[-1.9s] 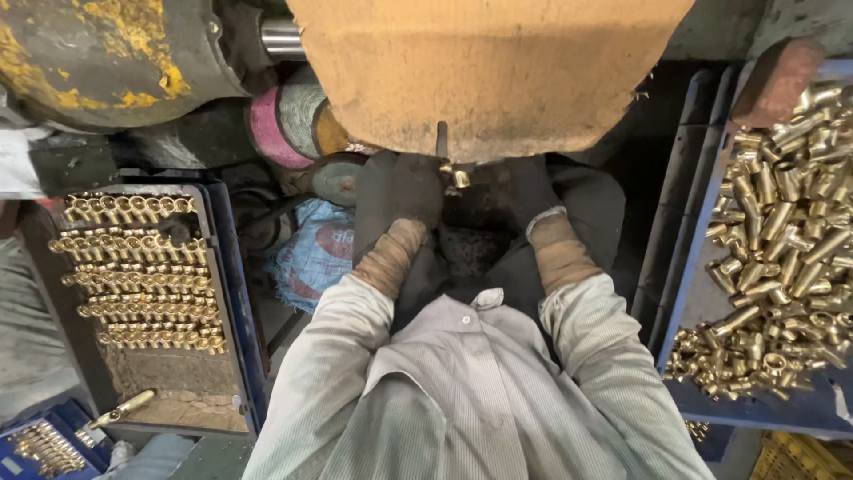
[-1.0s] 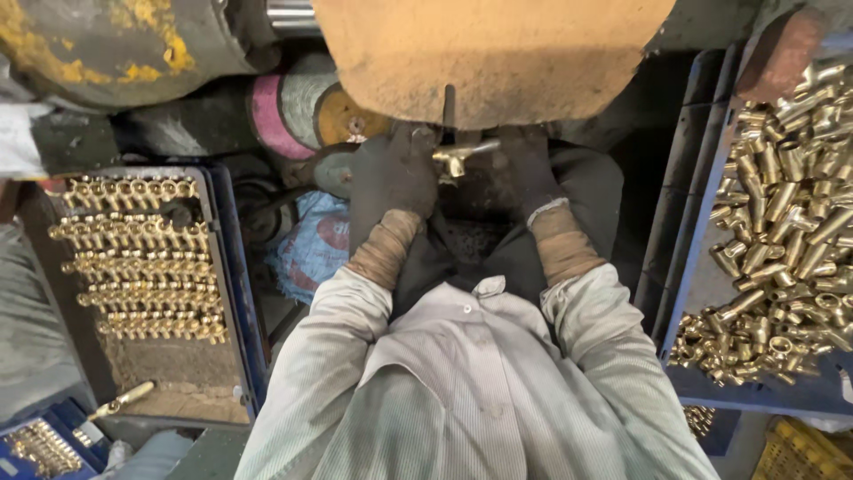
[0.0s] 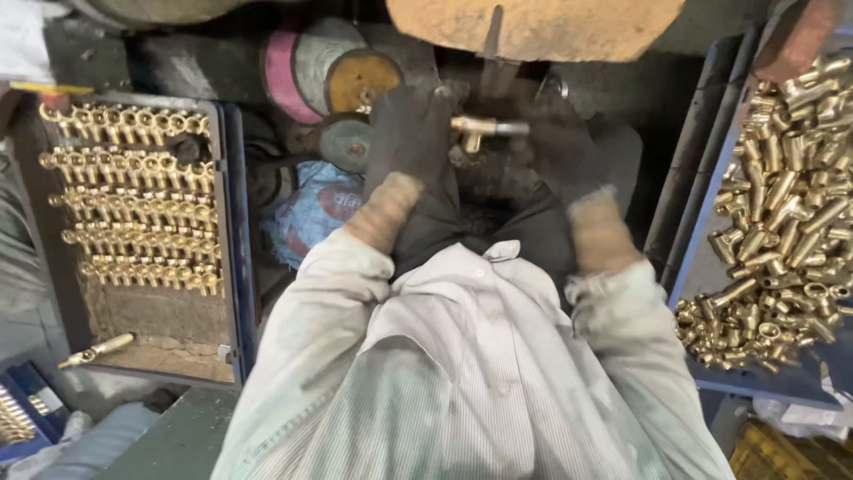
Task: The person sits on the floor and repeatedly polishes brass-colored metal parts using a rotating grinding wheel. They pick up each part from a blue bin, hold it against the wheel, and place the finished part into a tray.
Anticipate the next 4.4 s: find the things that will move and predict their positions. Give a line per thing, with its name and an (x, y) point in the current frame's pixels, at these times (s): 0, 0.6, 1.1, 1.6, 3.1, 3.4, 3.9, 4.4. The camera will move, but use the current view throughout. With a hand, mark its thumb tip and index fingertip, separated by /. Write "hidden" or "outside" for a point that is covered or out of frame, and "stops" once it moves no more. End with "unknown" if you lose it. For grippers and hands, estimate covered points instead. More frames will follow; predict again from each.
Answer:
brass tee fitting: (472, 129) (486, 196) (491, 137) (499, 126) (499, 136) stops
tapered steel rod: (512, 129) (515, 228) (518, 151) (531, 132) (522, 133) (529, 135) (509, 133) (524, 136)
left hand: (452, 105)/(462, 90) (389, 188)/(373, 160) (476, 102)/(487, 126) (490, 122)/(490, 108) (480, 112)/(490, 114) (484, 108)/(487, 107) (492, 102)/(493, 107) (478, 96)/(495, 107)
right hand: (542, 134)/(534, 112) (518, 246)/(506, 219) (529, 161)/(532, 136) (537, 139)/(537, 132) (533, 148)/(525, 158) (533, 148)/(525, 124) (527, 144)/(519, 115) (528, 159)/(522, 145)

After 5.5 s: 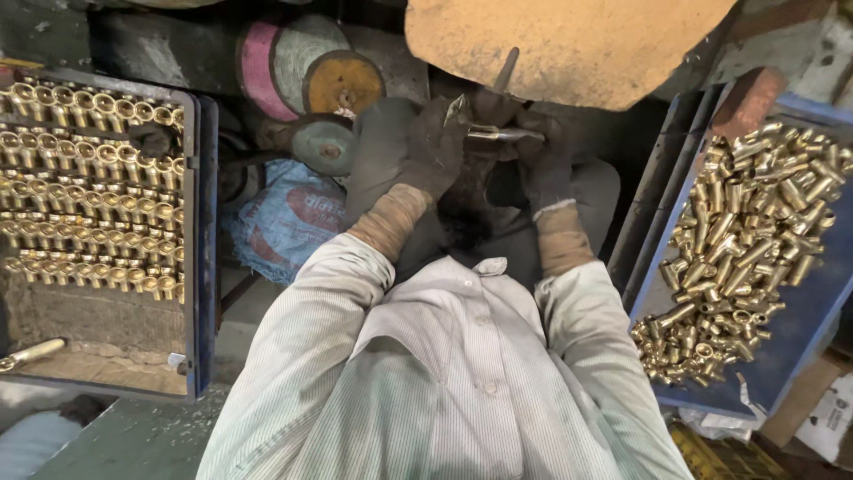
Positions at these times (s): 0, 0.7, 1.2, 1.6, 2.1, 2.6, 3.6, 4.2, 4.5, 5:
brass tee fitting: (480, 133) (475, 140) (467, 147) (458, 140) (469, 140) (465, 144) (473, 157) (483, 132) (474, 132) (490, 202)
tapered steel rod: (520, 135) (496, 136) (497, 136) (499, 135) (500, 135) (504, 148) (516, 187) (507, 137) (498, 136) (508, 269)
small dirty rag: (456, 107) (455, 113) (449, 119) (433, 115) (442, 118) (447, 117) (451, 149) (472, 150) (484, 150) (509, 151)
left hand: (459, 115)/(459, 108) (457, 117)/(455, 126) (457, 117)/(454, 129) (443, 121)/(428, 116) (445, 121)/(437, 116) (452, 115)/(449, 127) (454, 114)/(464, 131) (484, 133)/(471, 103) (472, 123)/(463, 101) (478, 164)/(495, 150)
right hand: (522, 138)/(523, 125) (517, 128)/(516, 130) (484, 158)/(482, 150) (475, 157)/(487, 121) (522, 131)/(519, 126) (497, 131)/(489, 133) (518, 192)/(524, 168) (525, 139)/(528, 150) (524, 136)/(522, 136) (500, 272)/(514, 248)

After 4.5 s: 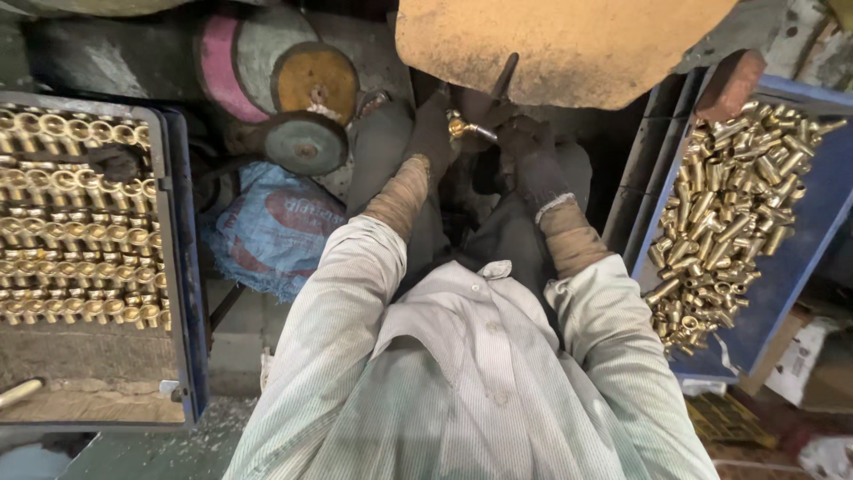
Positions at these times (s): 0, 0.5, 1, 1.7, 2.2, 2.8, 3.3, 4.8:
brass tee fitting: (457, 127) (481, 213) (496, 228) (458, 117) (454, 113) (479, 217) (482, 220) (488, 224)
tapered steel rod: (484, 133) (504, 285) (511, 302) (483, 131) (478, 128) (509, 284) (511, 279) (500, 295)
small dirty rag: (471, 152) (498, 155) (507, 158) hidden hidden (489, 161) hidden (506, 173)
left hand: (454, 115)/(444, 91) (466, 170)/(483, 154) (496, 183)/(512, 166) (445, 108)/(446, 83) (448, 104)/(442, 84) (456, 163)/(464, 135) (467, 181)/(477, 155) (497, 179)/(508, 182)
right hand: (510, 132)/(509, 132) (496, 288)/(509, 265) (499, 300)/(519, 292) (506, 132)/(498, 143) (500, 126)/(495, 136) (498, 285)/(501, 279) (501, 283)/(523, 262) (483, 303)/(496, 289)

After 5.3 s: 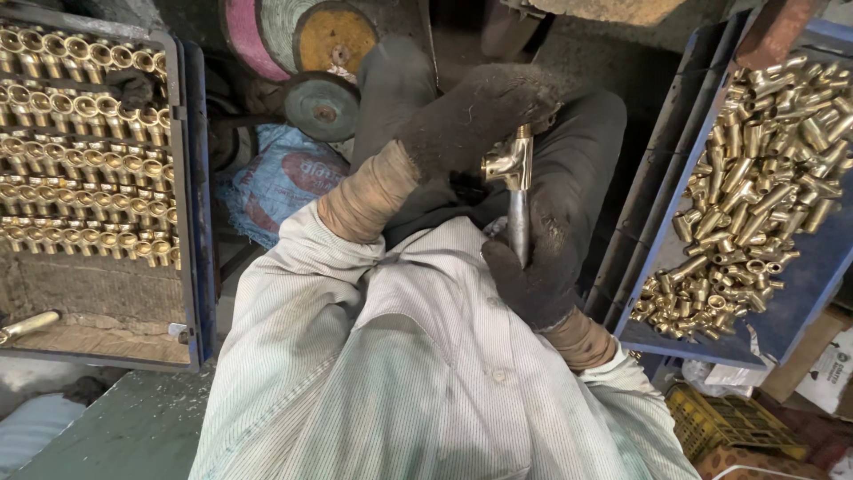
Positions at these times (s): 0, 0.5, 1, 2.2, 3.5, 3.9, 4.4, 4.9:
brass tee fitting: (514, 160) (513, 167) (512, 135) (468, 83) (486, 79) (488, 61) (506, 145) (530, 152)
tapered steel rod: (518, 227) (518, 232) (529, 182) (496, 86) (504, 74) (528, 78) (493, 221) (512, 231)
small dirty rag: (545, 107) (543, 112) (529, 81) hidden hidden hidden (535, 104) (550, 100)
left hand: (518, 120)/(548, 96) (508, 130)/(546, 107) (502, 96)/(515, 73) (459, 59)/(462, 48) (470, 33)/(492, 42) (466, 19)/(479, 45) (532, 109)/(539, 102) (515, 94)/(569, 71)
right hand: (497, 232)/(504, 230) (490, 243)/(530, 201) (533, 198)/(525, 193) (513, 74)/(503, 86) (519, 72)/(522, 83) (534, 87)/(528, 89) (454, 240)/(505, 193) (459, 273)/(513, 215)

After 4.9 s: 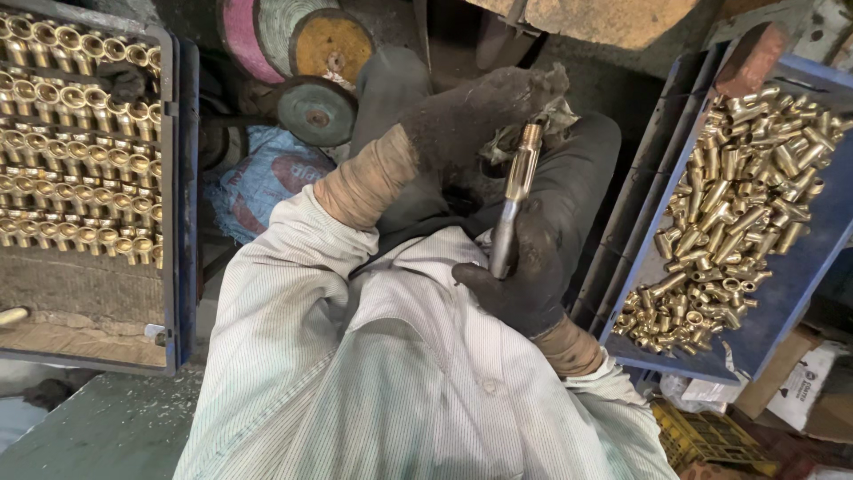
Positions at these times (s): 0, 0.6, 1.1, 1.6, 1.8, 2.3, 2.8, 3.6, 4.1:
brass tee fitting: (524, 161) (506, 141) (466, 79) (463, 93) (467, 93) (474, 93) (473, 134) (480, 88) (479, 135)
tapered steel rod: (504, 237) (547, 197) (496, 93) (488, 106) (490, 104) (502, 134) (521, 182) (506, 95) (495, 204)
small dirty rag: (544, 113) (503, 95) (450, 55) (446, 61) (449, 65) (449, 88) (448, 116) (461, 103) (469, 95)
left hand: (511, 107)/(563, 86) (500, 94)/(517, 92) (442, 57)/(429, 42) (449, 60)/(446, 72) (451, 66)/(450, 72) (458, 65)/(457, 62) (445, 108)/(460, 80) (469, 83)/(468, 84) (450, 95)/(473, 61)
right hand: (451, 277)/(506, 221) (546, 206)/(559, 171) (513, 88)/(509, 82) (507, 93)/(513, 94) (506, 89)/(505, 95) (504, 74)/(491, 79) (527, 187)/(535, 159) (529, 92)/(527, 97) (479, 227)/(500, 186)

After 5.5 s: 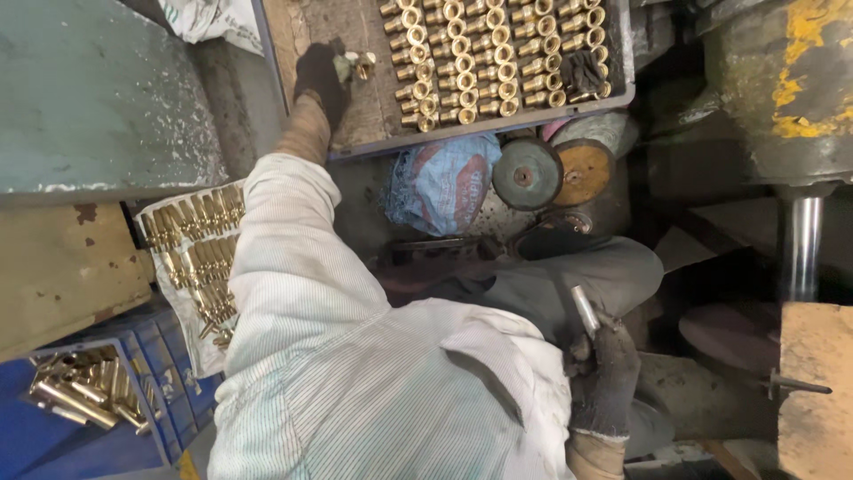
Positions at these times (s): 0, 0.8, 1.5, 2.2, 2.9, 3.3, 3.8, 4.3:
brass tee fitting: (363, 64) outside stops
tapered steel rod: (586, 312) (586, 326) (584, 323) (659, 397) outside outside outside (729, 427)
small dirty rag: (346, 65) hidden hidden (591, 186) (696, 199) (686, 206) (714, 309) (721, 326)
brass tee fitting: hidden hidden hidden hidden outside outside outside (709, 356)
left hand: (345, 70)/(339, 55) outside outside (581, 212)/(594, 182) (695, 212)/(693, 207) (691, 212)/(688, 208) (690, 320)/(713, 318) (670, 343)/(724, 344)
right hand: (607, 328)/(593, 313) (603, 335)/(588, 329) (605, 345)/(591, 330) (607, 374)/(602, 373) outside outside outside (709, 418)/(725, 419)

